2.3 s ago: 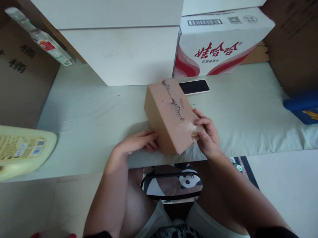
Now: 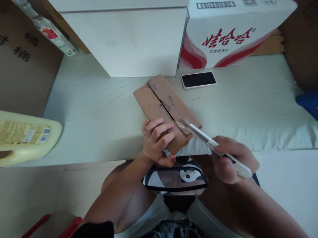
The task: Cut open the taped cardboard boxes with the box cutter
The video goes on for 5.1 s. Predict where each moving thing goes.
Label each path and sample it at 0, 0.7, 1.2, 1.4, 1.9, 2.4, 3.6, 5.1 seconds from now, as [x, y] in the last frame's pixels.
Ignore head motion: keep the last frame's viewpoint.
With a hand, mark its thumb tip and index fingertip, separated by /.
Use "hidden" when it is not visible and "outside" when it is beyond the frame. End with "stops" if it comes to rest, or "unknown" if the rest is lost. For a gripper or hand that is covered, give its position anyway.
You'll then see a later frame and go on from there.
small brown cardboard box with black markings: [166, 112] [166, 112] [172, 112] [171, 111] [176, 112] [175, 111] [171, 102] [170, 101]
white box cutter: hidden [202, 151] [210, 150] [209, 147] [222, 147] hidden [200, 109] [200, 109]
left hand: [175, 159]/[178, 136] [180, 158]/[177, 136] [179, 155]/[179, 135] [180, 155]/[179, 135] [180, 156]/[180, 136] [175, 153]/[175, 134] [166, 136]/[152, 110] [138, 108]/[142, 112]

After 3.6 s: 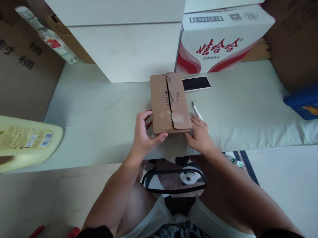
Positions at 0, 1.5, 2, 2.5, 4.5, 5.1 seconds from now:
small brown cardboard box with black markings: [170, 104] [168, 104] [171, 99] [167, 102] [159, 114] [172, 136]
left hand: [166, 136]/[152, 113] [138, 112]/[142, 115] unknown
right hand: [185, 131]/[181, 120] [180, 132]/[182, 127] [185, 124]/[188, 115] [194, 123]/[193, 114] [211, 113]/[204, 119] [197, 124]/[197, 120]

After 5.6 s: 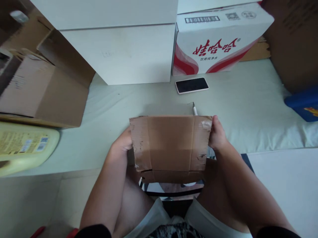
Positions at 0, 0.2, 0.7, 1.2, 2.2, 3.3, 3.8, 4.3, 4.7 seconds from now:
small brown cardboard box with black markings: [170, 147] [168, 146] [167, 136] [153, 108] hidden hidden hidden hidden hidden
brown cardboard box with clear tape: [42, 91] [42, 91] [42, 91] [42, 91] [42, 91] [42, 91] outside [133, 123] [135, 135]
left hand: [149, 130]/[146, 128] [147, 127]/[144, 128] [143, 125]/[141, 116] [123, 110]/[120, 105] [131, 114]/[134, 115] [57, 134]/[58, 147] [19, 150]/[23, 156] [64, 115]/[74, 111] [97, 111]/[117, 96]
right hand: [213, 116]/[197, 124] [193, 122]/[190, 123] [201, 114]/[197, 119] [185, 128]/[184, 132] unknown

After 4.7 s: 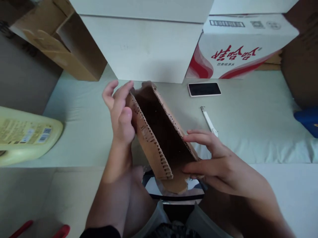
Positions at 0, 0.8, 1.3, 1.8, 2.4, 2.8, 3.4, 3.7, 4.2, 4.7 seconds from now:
white box cutter: [209, 121] [209, 121] [209, 121] [209, 121] [209, 121] [209, 121] [209, 121] [208, 118] [259, 129] [231, 152]
brown cardboard box with clear tape: [160, 136] [164, 130] [165, 127] [167, 94] [180, 116] [171, 119] stops
left hand: [125, 106]/[139, 91] [140, 108]/[130, 97] [133, 108]/[142, 104] unknown
right hand: [195, 168]/[182, 172] [198, 147]/[190, 132] [205, 134]/[198, 120] [204, 142]/[192, 121] [216, 135]/[206, 131] [201, 131]/[200, 131] [209, 124]/[203, 120] [208, 124]/[211, 117] [242, 128]/[249, 118] [214, 149]/[214, 147]

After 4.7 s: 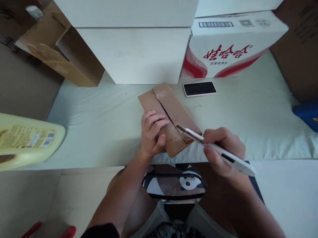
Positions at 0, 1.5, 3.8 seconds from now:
white box cutter: [216, 149] [206, 163] [209, 120]
right hand: [201, 147]/[202, 145] [195, 153]/[199, 164] [202, 126]/[208, 114]

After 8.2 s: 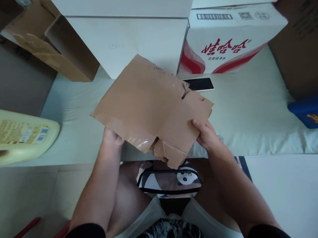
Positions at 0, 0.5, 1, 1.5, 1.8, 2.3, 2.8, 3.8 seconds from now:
brown cardboard box with clear tape: [152, 109] [155, 103] [215, 69] [309, 16] [268, 49] hidden hidden hidden
brown cardboard box with tabbed flaps: [56, 45] [56, 45] [56, 45] [56, 45] [56, 45] [56, 45] [87, 67] [160, 116]
right hand: [192, 119]/[191, 119] [185, 129]/[187, 130] unknown

